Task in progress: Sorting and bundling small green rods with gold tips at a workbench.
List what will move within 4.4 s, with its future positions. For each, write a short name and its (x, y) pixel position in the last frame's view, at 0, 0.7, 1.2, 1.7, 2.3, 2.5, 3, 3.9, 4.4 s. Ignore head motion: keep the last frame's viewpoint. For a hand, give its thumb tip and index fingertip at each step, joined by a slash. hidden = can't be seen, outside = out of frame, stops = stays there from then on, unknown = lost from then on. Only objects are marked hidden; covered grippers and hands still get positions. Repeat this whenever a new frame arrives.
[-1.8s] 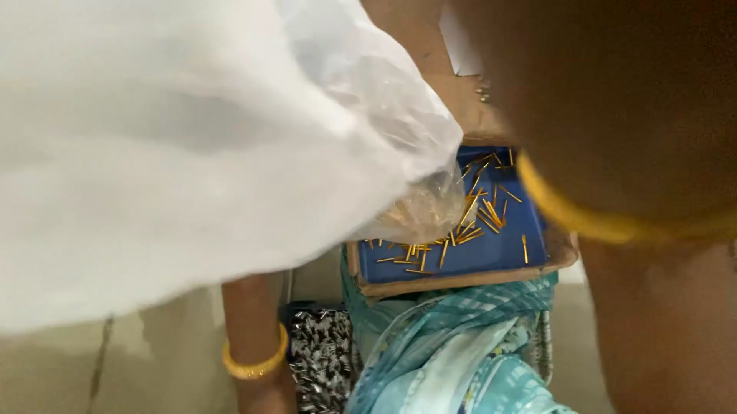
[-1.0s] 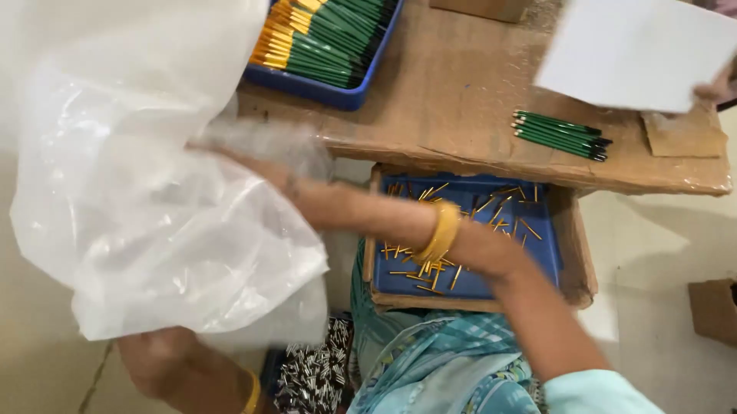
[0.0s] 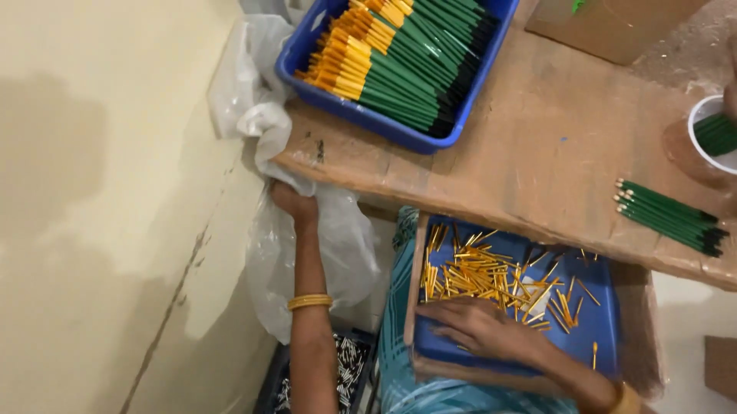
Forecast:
translucent plastic bag: (313, 255) (350, 234) (374, 239) stops
pile of gold brush tips: (478, 274) (478, 274) (478, 274) (478, 274) (478, 274) (486, 290) (578, 312) (592, 313) (693, 296)
small white paper slip: (533, 296) (533, 296) (542, 311) (550, 303) (563, 290) (554, 292) (653, 308) (682, 311) (682, 311)
small bunch of green rods: (670, 216) (670, 216) (670, 216) (670, 216) (670, 216) (670, 216) (670, 216) (658, 235) (509, 339)
left hand: (290, 181)/(268, 174) (315, 172)/(297, 159) (346, 262)/(328, 251) outside (508, 318)/(491, 282) (479, 264)/(450, 237) (510, 300)/(496, 262) (520, 326)/(492, 281) (522, 334)/(523, 331)
right hand: (436, 338)/(417, 311) (533, 364)/(526, 351) (530, 335)/(539, 294) (555, 327)/(556, 317) (550, 317)/(555, 294) (545, 316)/(548, 299) (649, 318)/(659, 303) (660, 248)/(656, 229) (502, 361)/(492, 358)

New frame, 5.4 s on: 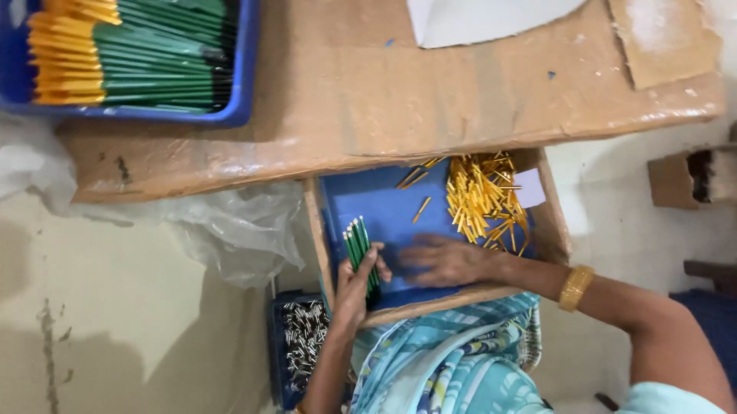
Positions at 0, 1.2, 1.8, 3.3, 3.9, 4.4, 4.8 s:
left hand: (373, 252)/(381, 248) (388, 246)/(394, 236) (399, 259)/(405, 249) (398, 261)/(402, 249) (365, 262)/(369, 252) (393, 257)/(399, 248) (372, 267)/(372, 250)
right hand: (427, 274)/(409, 263) (427, 198)/(424, 193) (438, 208)/(435, 215) (422, 222)/(419, 226) (424, 174)/(416, 161) (427, 212)/(427, 214) (405, 196)/(407, 182)

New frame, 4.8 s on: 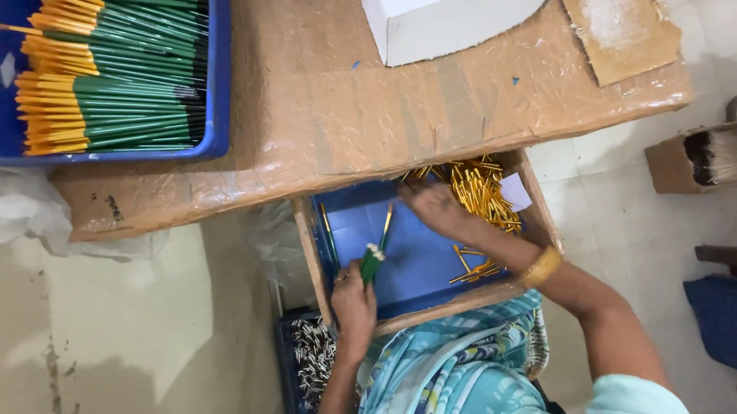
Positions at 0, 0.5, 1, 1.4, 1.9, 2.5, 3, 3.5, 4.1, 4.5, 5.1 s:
small bunch of green rods: (368, 269) (365, 260) (381, 268) (354, 265) (376, 249) (367, 254) (362, 237) (385, 242) (374, 255) (379, 244) (377, 244)
left hand: (370, 277)/(368, 260) (381, 267)/(385, 252) (381, 271)/(376, 261) (370, 270)/(371, 256) (397, 256)/(401, 240) (383, 251)/(383, 234) (372, 242)/(374, 236) (403, 245)/(410, 234) (385, 262)/(391, 252) (395, 252)/(404, 241) (385, 249)/(386, 240)
right hand: (397, 205)/(398, 191) (408, 210)/(406, 208) (407, 219)/(403, 220) (414, 180)/(405, 163) (441, 205)/(434, 207) (411, 202)/(410, 188) (441, 159)/(444, 146) (432, 196)/(429, 199) (418, 178)/(415, 163) (422, 198)/(418, 204) (428, 189)/(430, 188)

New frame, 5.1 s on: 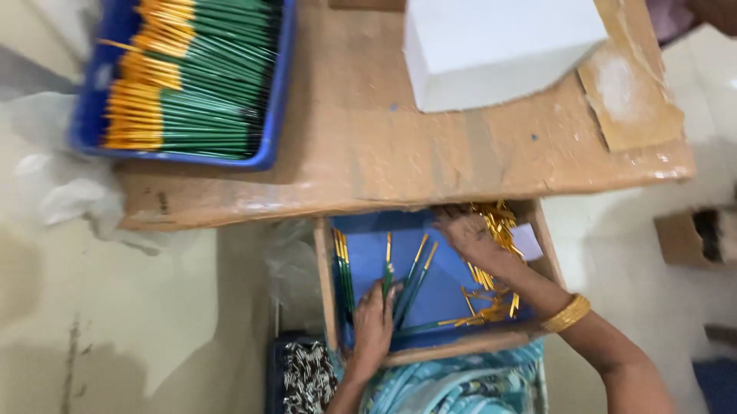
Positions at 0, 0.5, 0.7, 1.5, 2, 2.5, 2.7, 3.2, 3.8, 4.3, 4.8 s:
small bunch of green rods: (387, 284) (385, 279) (400, 275) (379, 285) (410, 291) hidden hidden hidden hidden hidden hidden
brown cardboard box of rods: (368, 5) (368, 5) (368, 5) (368, 5) (368, 5) (368, 5) (368, 5) (368, 5) outside outside outside
white carton: (501, 48) (501, 48) (501, 48) (501, 48) (501, 48) (501, 48) (501, 48) (501, 48) (501, 48) (526, 50) (507, 52)
left hand: (394, 290)/(395, 280) (400, 289)/(403, 273) (412, 292)/(419, 276) (387, 291)/(389, 280) (400, 293)/(411, 286) (416, 298)/(414, 278) (421, 317)/(429, 303) (449, 316)/(459, 300) outside (348, 51)/outside (345, 59)/outside
right hand: (439, 235)/(440, 234) (438, 229)/(437, 223) (443, 240)/(441, 243) (438, 228)/(439, 227) (430, 244)/(427, 249) (448, 270)/(444, 253) (479, 303)/(466, 288) (472, 271)/(469, 259) outside (403, 59)/(409, 9) outside

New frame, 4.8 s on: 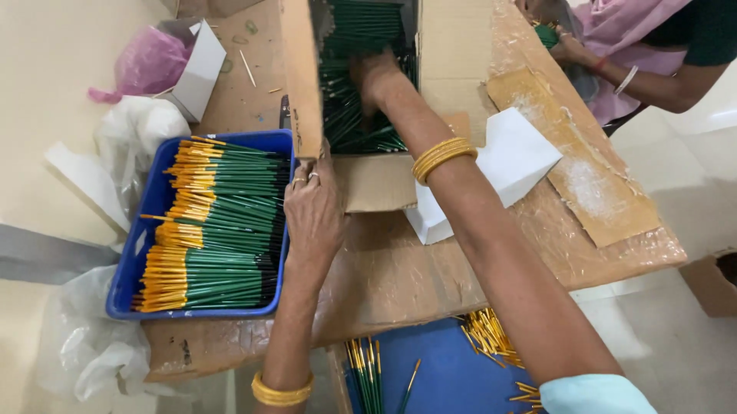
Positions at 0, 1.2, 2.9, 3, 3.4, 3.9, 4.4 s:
brown cardboard box of rods: (368, 92) (384, 66) (333, 92) stops
thick bundle of green rods: hidden outside (424, 246) (403, 250) (426, 252) (457, 362) outside
left hand: (337, 200)/(318, 135) (344, 137)/(313, 81) unknown
right hand: (366, 120)/(351, 54) (350, 11)/(359, 12) (435, 273)/(436, 231) (427, 282)/(421, 239) (441, 296)/(438, 237) (510, 387)/(512, 339) outside

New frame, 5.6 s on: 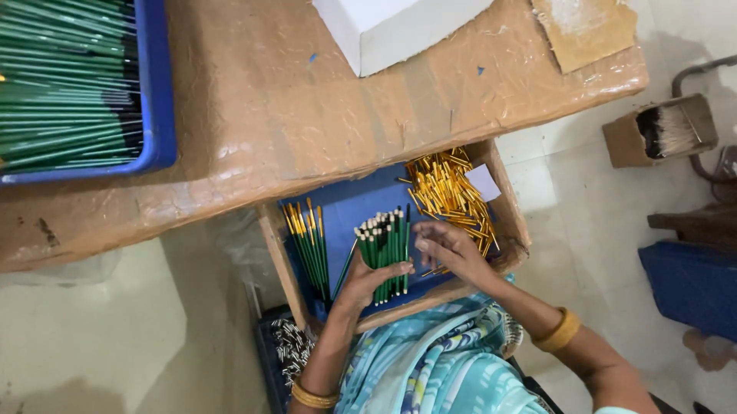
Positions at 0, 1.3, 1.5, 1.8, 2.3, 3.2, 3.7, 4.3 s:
few black-ended green rods: hidden hidden hidden hidden (430, 236) (440, 277) (427, 238) (426, 239)
left hand: (409, 265)/(404, 243) (406, 259)/(402, 243) (400, 258)/(395, 242) (398, 264)/(392, 244) (410, 270)/(406, 247) (398, 263)/(393, 254) (399, 267)/(395, 251) (395, 263)/(388, 252)
right hand: (421, 246)/(414, 237) (412, 233)/(400, 219) (419, 257)/(407, 234) (418, 281)/(399, 274) (417, 241)/(419, 232) (425, 292)/(399, 274) (414, 236)/(410, 235) (411, 246)/(412, 249)

